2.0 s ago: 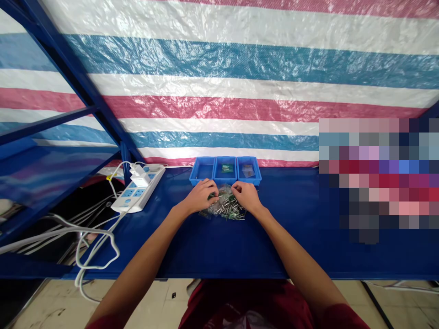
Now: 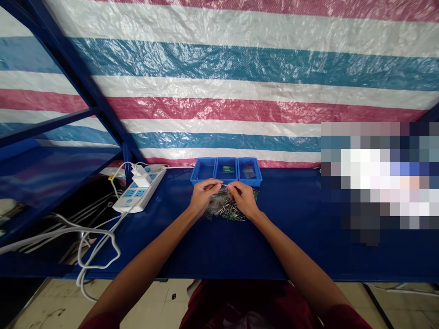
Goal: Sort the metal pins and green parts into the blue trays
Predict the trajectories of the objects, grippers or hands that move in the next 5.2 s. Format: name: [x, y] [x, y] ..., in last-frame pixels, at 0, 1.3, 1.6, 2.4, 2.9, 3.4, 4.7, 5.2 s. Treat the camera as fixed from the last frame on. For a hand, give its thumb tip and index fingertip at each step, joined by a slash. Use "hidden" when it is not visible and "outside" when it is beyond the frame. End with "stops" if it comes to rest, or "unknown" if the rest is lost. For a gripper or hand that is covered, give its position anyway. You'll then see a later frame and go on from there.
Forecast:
thin metal pin: [224, 186] [226, 184] [223, 184] [228, 181] [225, 187] [223, 190] [208, 174] [199, 171]
left hand: [221, 184]/[222, 184] [221, 185]/[220, 186] [219, 183]/[218, 192] [222, 187]/[224, 185] [222, 187]/[224, 179] [222, 187]/[224, 180] [203, 172]/[203, 182] [197, 168]/[197, 174]
right hand: [229, 185]/[227, 192] [231, 184]/[230, 187] [228, 186]/[227, 185] [234, 182]/[229, 181] [230, 187]/[226, 187] [226, 191]/[225, 194] [234, 182]/[230, 184] [233, 183]/[228, 186]

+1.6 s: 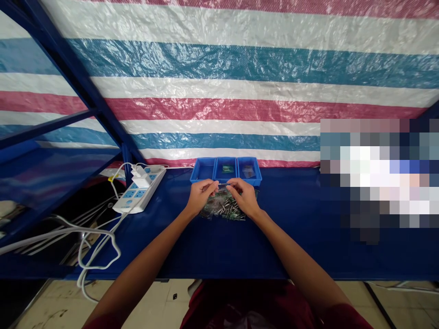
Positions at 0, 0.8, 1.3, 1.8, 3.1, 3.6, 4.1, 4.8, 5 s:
thin metal pin: [223, 185] [227, 181] [224, 187] [223, 190] [207, 174] [198, 171] hidden hidden hidden
left hand: [219, 183]/[217, 192] [221, 187]/[224, 185] [221, 188]/[223, 179] [222, 187]/[223, 180] [203, 172]/[202, 183] [196, 168]/[196, 174] [219, 190]/[220, 188] stops
right hand: [228, 186]/[227, 185] [234, 182]/[228, 182] [229, 187]/[225, 187] [225, 192]/[224, 194] [234, 182]/[229, 184] [232, 183]/[228, 187] stops

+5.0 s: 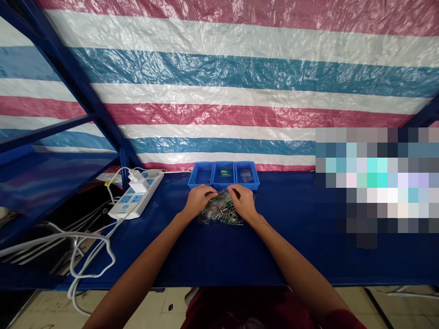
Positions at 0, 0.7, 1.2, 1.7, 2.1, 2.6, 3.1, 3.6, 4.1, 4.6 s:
left hand: [217, 193]/[217, 196] [218, 188]/[217, 188] [220, 190]/[219, 181] [221, 192]/[220, 191] [220, 189]/[223, 187] [221, 191]/[220, 182] [222, 192]/[220, 193] [219, 189]/[221, 182] stops

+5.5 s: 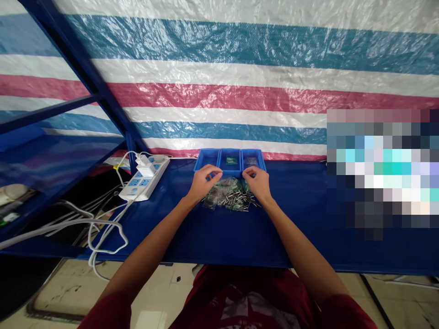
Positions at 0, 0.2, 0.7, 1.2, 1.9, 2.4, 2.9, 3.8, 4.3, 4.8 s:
thin metal pin: hidden hidden hidden hidden [225, 198] [225, 193] [231, 179] [228, 176] stops
left hand: [221, 174]/[222, 174] [224, 185]/[223, 180] [222, 183]/[221, 183] [221, 181]/[222, 182] [222, 181]/[223, 183] [222, 181]/[223, 182] [227, 182]/[227, 182] [224, 177]/[222, 178] [225, 177]/[222, 180] [222, 174]/[220, 181]
right hand: [243, 174]/[243, 175] [237, 186]/[237, 186] [225, 198]/[228, 197] [224, 195]/[227, 197] [224, 200]/[227, 199] [222, 191]/[229, 194] [233, 175]/[235, 178] [232, 176]/[232, 181] [232, 176]/[233, 184] [230, 178]/[229, 179]

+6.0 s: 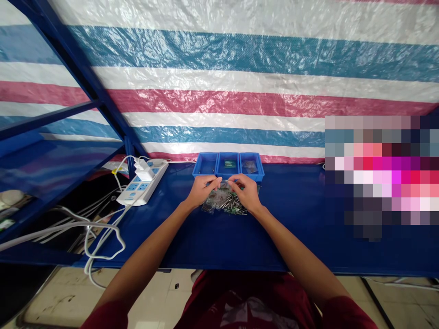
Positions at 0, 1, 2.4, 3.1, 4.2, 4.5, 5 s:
left hand: [221, 179]/[217, 190] [225, 183]/[226, 180] [224, 181]/[223, 180] [225, 180]/[224, 179] [225, 181]/[225, 176] [225, 180]/[225, 180] [222, 179]/[225, 176]
right hand: [229, 182]/[228, 183] [232, 179]/[233, 191] [232, 179]/[232, 183] [232, 179]/[232, 187] [231, 180]/[230, 186] [230, 180]/[229, 189] [233, 179]/[229, 182]

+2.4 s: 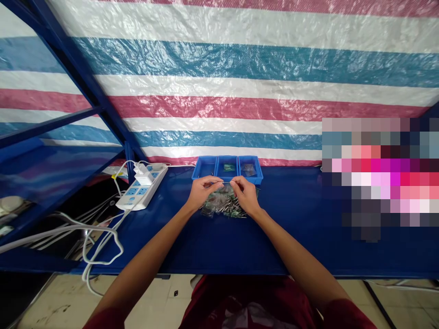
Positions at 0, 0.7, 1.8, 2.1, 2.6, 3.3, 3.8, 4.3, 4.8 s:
thin metal pin: [227, 183] [227, 183] [227, 184] [226, 185] [226, 182] [227, 185] [207, 172] hidden hidden
left hand: [223, 184]/[222, 183] [224, 184]/[223, 183] [224, 185]/[224, 180] [224, 183]/[225, 184] [221, 183]/[224, 179] [224, 185]/[222, 187] [205, 169]/[203, 176] [213, 174]/[213, 176] [220, 190]/[221, 190]

